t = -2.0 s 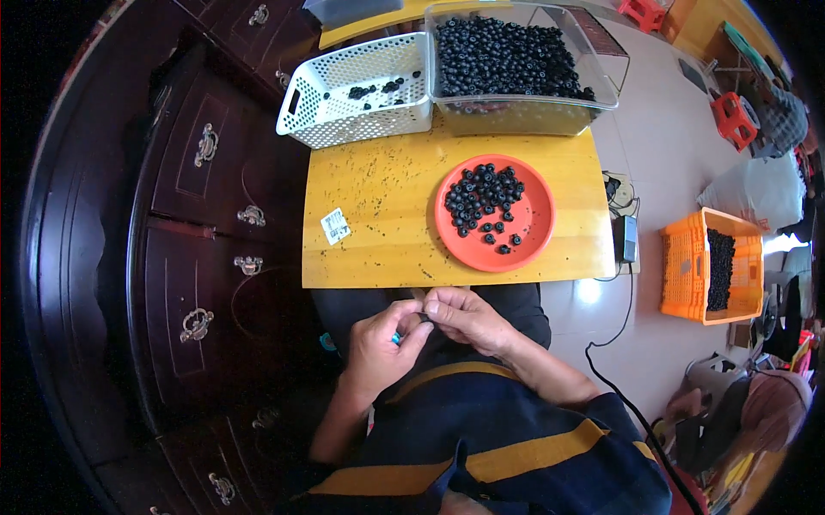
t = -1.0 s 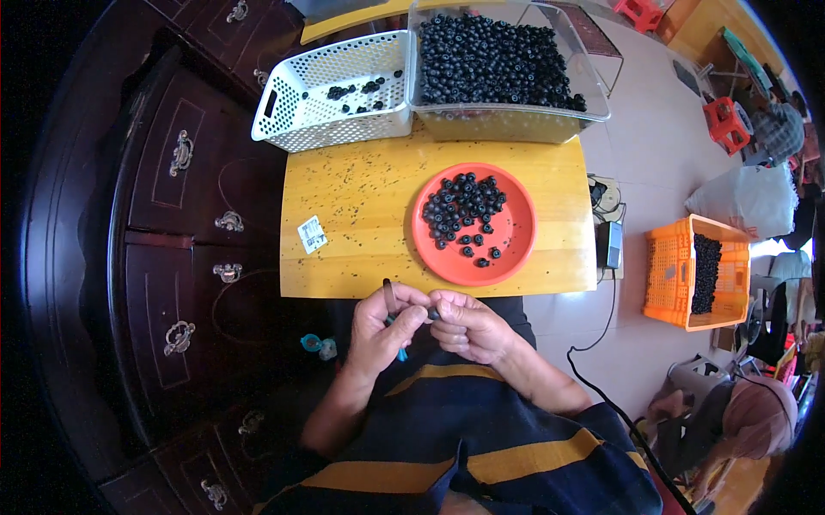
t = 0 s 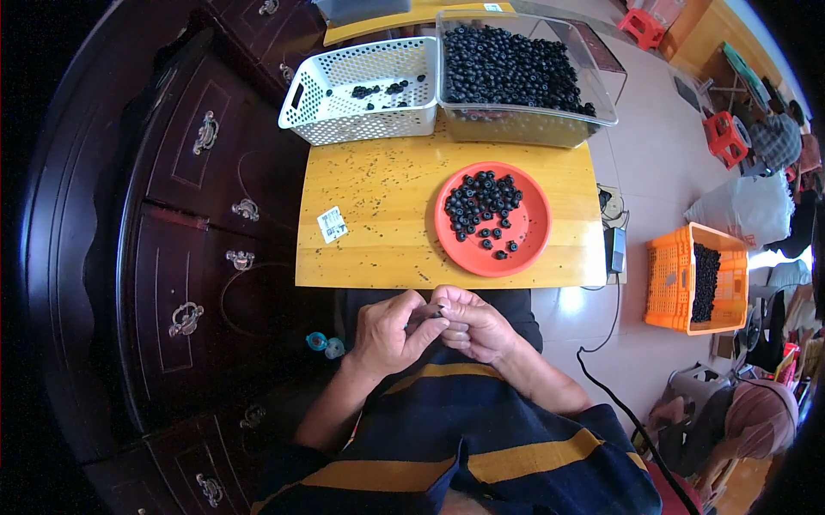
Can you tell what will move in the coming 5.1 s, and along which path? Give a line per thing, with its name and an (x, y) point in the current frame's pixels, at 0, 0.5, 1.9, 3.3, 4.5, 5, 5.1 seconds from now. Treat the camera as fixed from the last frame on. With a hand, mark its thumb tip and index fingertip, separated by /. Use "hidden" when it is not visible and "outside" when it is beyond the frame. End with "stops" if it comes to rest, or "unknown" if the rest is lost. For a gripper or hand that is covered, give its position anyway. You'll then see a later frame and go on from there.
small knife with blue handle: (418, 317) (419, 309) (354, 117) (427, 289) (415, 295) (421, 302) (424, 311)
small black plastic part: hidden hidden (482, 290) (445, 281) (442, 282) (450, 284) (452, 284)
left hand: (447, 322)/(418, 317) (447, 313)/(420, 308) (380, 107)/(363, 121) (443, 291)/(441, 273) (441, 289)/(443, 274) (447, 287)/(454, 273) (447, 288)/(451, 280)
right hand: (445, 302)/(446, 308) (447, 295)/(444, 305) (491, 254)/(461, 256) (455, 274)/(447, 286) (455, 273)/(451, 288) (458, 282)/(445, 281) (461, 283)/(446, 283)

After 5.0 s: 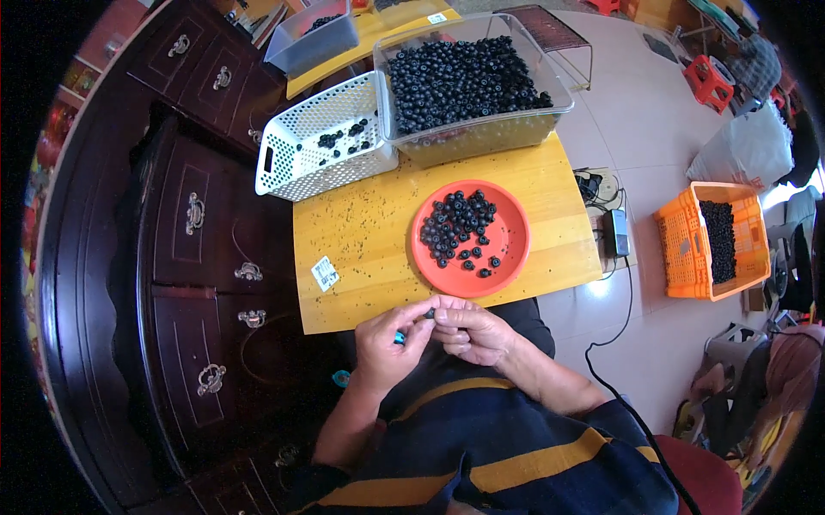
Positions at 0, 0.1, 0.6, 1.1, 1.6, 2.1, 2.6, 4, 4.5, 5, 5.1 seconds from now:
small knife with blue handle: (405, 336) (409, 345) (410, 333) (414, 336) (418, 328) (419, 324) (421, 321) (309, 172) (432, 332) (413, 333) (414, 335)
small black plastic part: (431, 314) (432, 314) (432, 324) (435, 331) (437, 325) (436, 324) (436, 319) hidden hidden hidden hidden
small black plastic part: hidden hidden hidden hidden hidden hidden hidden (463, 334) (454, 326) (433, 319) (432, 321)
left hand: (429, 318)/(430, 305) (429, 318)/(428, 311) (444, 334)/(416, 324) (451, 343)/(416, 331) (452, 333)/(419, 325) (451, 335)/(417, 325) (449, 330)/(419, 323) (333, 158)/(322, 157) (454, 339)/(448, 321) (422, 327)/(422, 314) (421, 328)/(421, 316)
right hand: (439, 310)/(427, 312) (441, 312)/(428, 314) (444, 317)/(431, 319) (446, 322)/(433, 327) (448, 316)/(434, 317) (447, 318)/(440, 319) (446, 310)/(447, 313) (456, 295)/(437, 303) (463, 278)/(425, 287) (443, 299)/(425, 306) (439, 302)/(429, 317)

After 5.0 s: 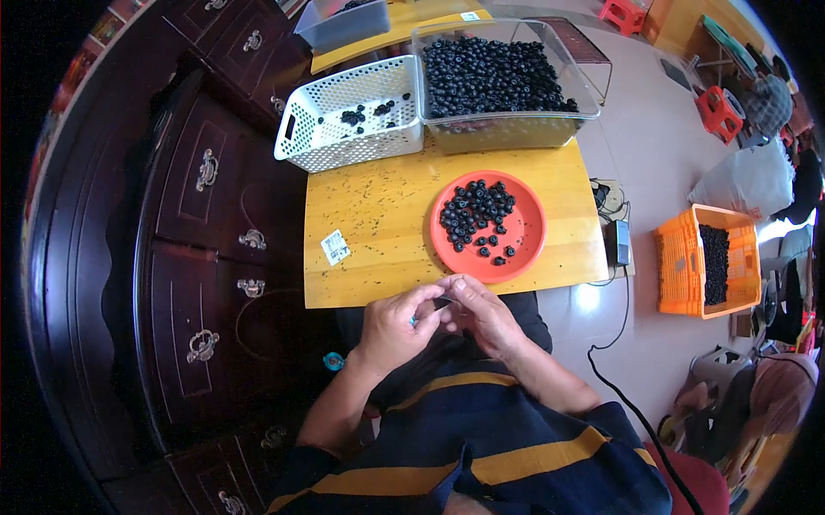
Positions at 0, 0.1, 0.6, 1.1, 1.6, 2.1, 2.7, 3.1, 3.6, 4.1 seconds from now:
small knife with blue handle: (427, 312) (427, 314) (408, 315) (402, 311) (415, 305) (425, 303) (408, 303) (411, 301) (419, 303) (400, 276)
small black plastic part: (447, 300) (446, 301) (439, 297) (437, 295) (436, 304) (444, 301) (443, 290) (442, 289) (451, 289) (420, 259)
left hand: (436, 307)/(438, 293) (434, 308)/(437, 295) (437, 303)/(439, 286) (434, 303)/(419, 300) (448, 313)/(421, 304) (450, 310)/(423, 303) (440, 301)/(434, 283) (441, 297)/(440, 279) (452, 297)/(452, 279) (422, 268)/(416, 254)
right hand: (459, 280)/(439, 287) (455, 283)/(442, 298) (447, 292)/(436, 294) (449, 289)/(434, 290) (444, 293)/(432, 299) (446, 291)/(443, 298) (456, 279)/(445, 289) stops

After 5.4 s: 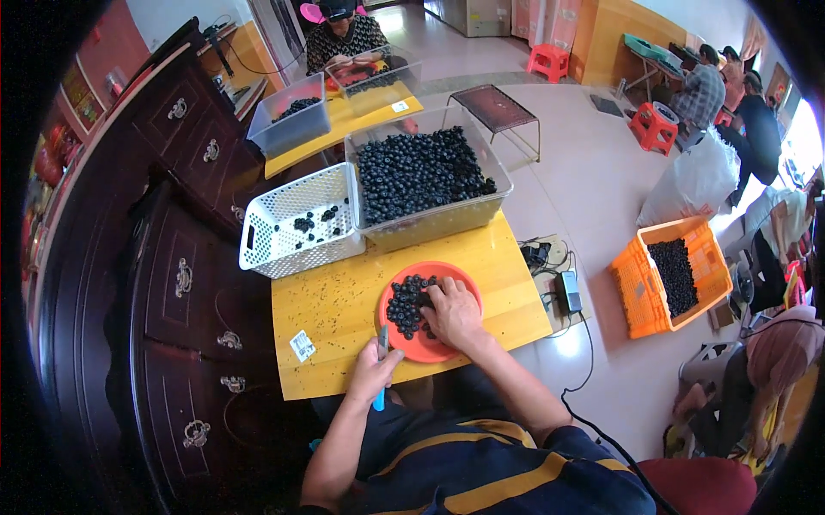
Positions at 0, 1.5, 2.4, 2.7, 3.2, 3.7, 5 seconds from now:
handful of black plastic parts: hidden (427, 333) (423, 323) (421, 318) (415, 313) (448, 317) (447, 313)
right hand: (428, 311)/(434, 292) (427, 346)/(433, 326) (421, 334)/(433, 328) (417, 328)/(429, 324) (413, 322)/(428, 321) (447, 278)/(438, 291) (449, 276)/(439, 288)

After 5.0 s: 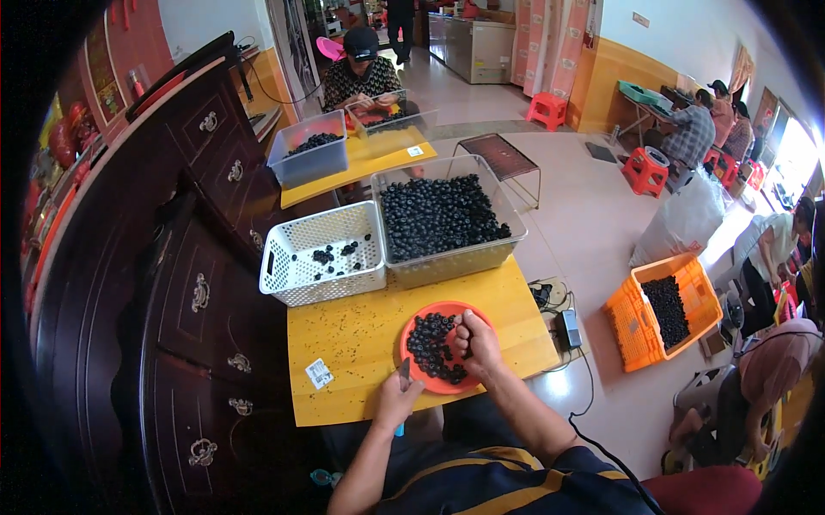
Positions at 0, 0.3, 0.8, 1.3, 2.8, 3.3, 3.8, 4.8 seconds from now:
small knife with blue handle: (402, 391) (403, 392) (408, 403) (389, 424) (397, 461) (391, 461) (393, 461) (372, 441)
handful of black plastic parts: (465, 345) (469, 344) (465, 366) hidden hidden hidden hidden hidden
left hand: (422, 382)/(415, 385) (423, 382)/(414, 387) (428, 396)/(420, 400) (415, 423)/(406, 419) (418, 442)/(408, 440) (411, 442)/(401, 441) (411, 441)/(401, 438) (389, 423)/(377, 418)
right hand: (467, 311)/(458, 322) (471, 309)/(466, 315) (462, 342)/(449, 342) (423, 402)/(414, 423) (418, 430)/(427, 444) (413, 430)/(423, 445) (412, 429)/(418, 445) (389, 408)/(394, 423)

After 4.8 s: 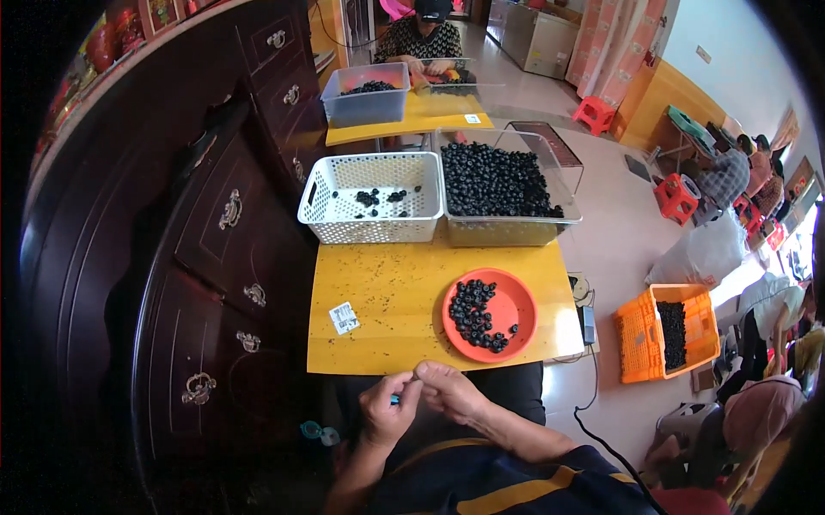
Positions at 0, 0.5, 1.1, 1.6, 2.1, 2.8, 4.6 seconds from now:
small knife with blue handle: (397, 399) (379, 378) (432, 359) (469, 361) (478, 359) (392, 249) (441, 370)
small black plastic part: hidden (399, 352) (464, 348) (483, 359) (491, 357) hidden hidden
left hand: (418, 382)/(409, 374) (400, 359)/(392, 354) (466, 367)/(440, 353) (496, 368)/(473, 353) (498, 361)/(476, 354) (413, 251)/(398, 254) (460, 366)/(461, 354)
right hand: (422, 366)/(423, 383) (406, 340)/(408, 358) (475, 335)/(466, 347) (494, 348)/(483, 355) (494, 344)/(488, 353) (484, 340)/(475, 351) (471, 352)/(467, 366)

